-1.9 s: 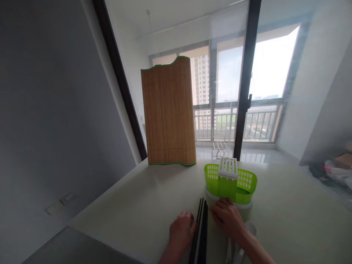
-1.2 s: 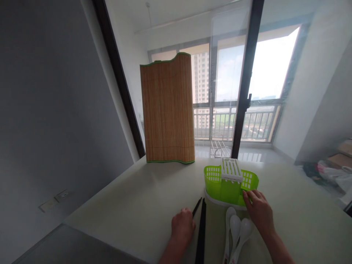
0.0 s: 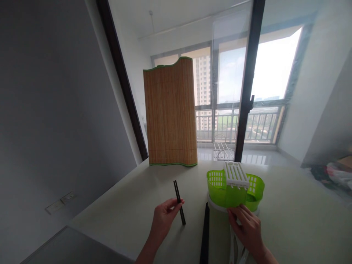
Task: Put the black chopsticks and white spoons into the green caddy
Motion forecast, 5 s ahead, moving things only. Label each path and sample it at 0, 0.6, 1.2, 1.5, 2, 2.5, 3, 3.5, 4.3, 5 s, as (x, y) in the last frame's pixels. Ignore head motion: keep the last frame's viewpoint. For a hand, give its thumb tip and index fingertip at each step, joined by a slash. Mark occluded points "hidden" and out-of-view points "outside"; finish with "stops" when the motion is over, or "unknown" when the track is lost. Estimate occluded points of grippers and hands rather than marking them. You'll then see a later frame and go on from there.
pair of black chopsticks: (179, 202) (218, 166) (221, 170) stops
pair of black chopsticks: (204, 233) (204, 233) (204, 233) (204, 233) (204, 232) (189, 212) (198, 202) (204, 205) (213, 149) (219, 165)
left hand: (182, 203)/(183, 202) (219, 166)/(219, 167) (222, 170)/(220, 167) (204, 192)/(206, 192) (203, 233)/(201, 230) (183, 223)/(186, 220) (198, 201)/(199, 202) (204, 210)/(206, 209) (211, 153)/(211, 152) (218, 168)/(218, 168)
right hand: (230, 214)/(229, 213) (228, 214)/(225, 214) (228, 214)/(226, 216) (219, 220)/(217, 222) (213, 238)/(208, 234) (212, 237)/(211, 238) (211, 230)/(206, 221) (211, 231)/(203, 218) (216, 221)/(209, 218) (215, 220)/(211, 222)

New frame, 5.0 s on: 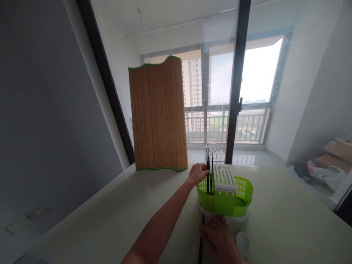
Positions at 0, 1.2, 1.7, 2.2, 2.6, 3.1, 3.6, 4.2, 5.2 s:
pair of black chopsticks: (201, 241) (197, 235) (191, 212) (196, 219) (215, 235) (217, 243) (202, 229) (184, 190) (209, 172)
left hand: (208, 172)/(208, 172) (186, 241)/(193, 241) (186, 223)/(190, 222) (196, 217)/(200, 220) (209, 241)/(216, 230) (216, 249)/(218, 244) (204, 239)/(206, 237) (187, 188)/(186, 191) (201, 179)/(201, 176)
right hand: (204, 230)/(200, 233) (207, 229)/(202, 229) (195, 237)/(196, 233) (196, 237)/(194, 246) (204, 241)/(198, 239) (206, 243)/(203, 251) (197, 247)/(197, 251) (204, 235)/(200, 220) (228, 209)/(226, 204)

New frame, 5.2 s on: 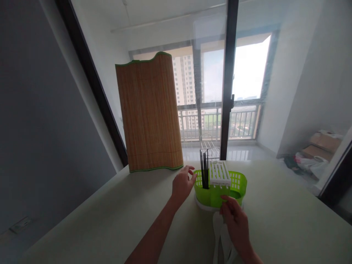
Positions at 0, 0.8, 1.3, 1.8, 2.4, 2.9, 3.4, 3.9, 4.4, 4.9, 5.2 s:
white spoon: (217, 231) (199, 225) (192, 162) (198, 174) (199, 174) (199, 174) (199, 174) (199, 174) (199, 174) (199, 174) hidden
white spoon: (233, 253) (233, 253) (233, 253) (233, 253) hidden hidden hidden hidden (221, 238) (190, 166) (197, 174)
left hand: (196, 177)/(196, 174) (198, 210)/(198, 213) (188, 153)/(186, 156) (197, 168)/(196, 165) (227, 239)/(224, 234) (246, 251)/(240, 242) (244, 254)/(240, 241) (251, 255)/(251, 253) (218, 217)/(219, 222) (188, 159)/(187, 163) (195, 168)/(193, 172)
right hand: (223, 205)/(221, 200) (214, 213)/(211, 212) (213, 216)/(209, 213) (212, 216)/(208, 213) (232, 206)/(229, 203) (241, 200)/(237, 198) (238, 200)/(235, 199) (239, 199)/(236, 198) (247, 198)/(242, 196) (232, 202)/(229, 201) (228, 203)/(226, 204)

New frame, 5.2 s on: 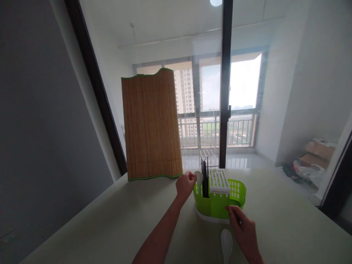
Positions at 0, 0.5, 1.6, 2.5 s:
white spoon: (226, 245) (226, 245) (206, 229) (203, 182)
left hand: (196, 176)/(194, 179) (212, 216)/(211, 219) (199, 219)/(199, 218) (199, 178)/(197, 176)
right hand: (229, 211)/(227, 213) (231, 210)/(228, 212) (203, 237)/(206, 246) (207, 232)/(204, 235)

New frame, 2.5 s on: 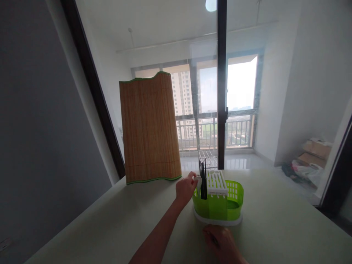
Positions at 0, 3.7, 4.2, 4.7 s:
green utensil caddy: (218, 201) (218, 201) (264, 174) (240, 191)
left hand: (197, 180)/(196, 178) (217, 185)/(218, 185) (250, 181)/(251, 169) (220, 194)/(220, 191)

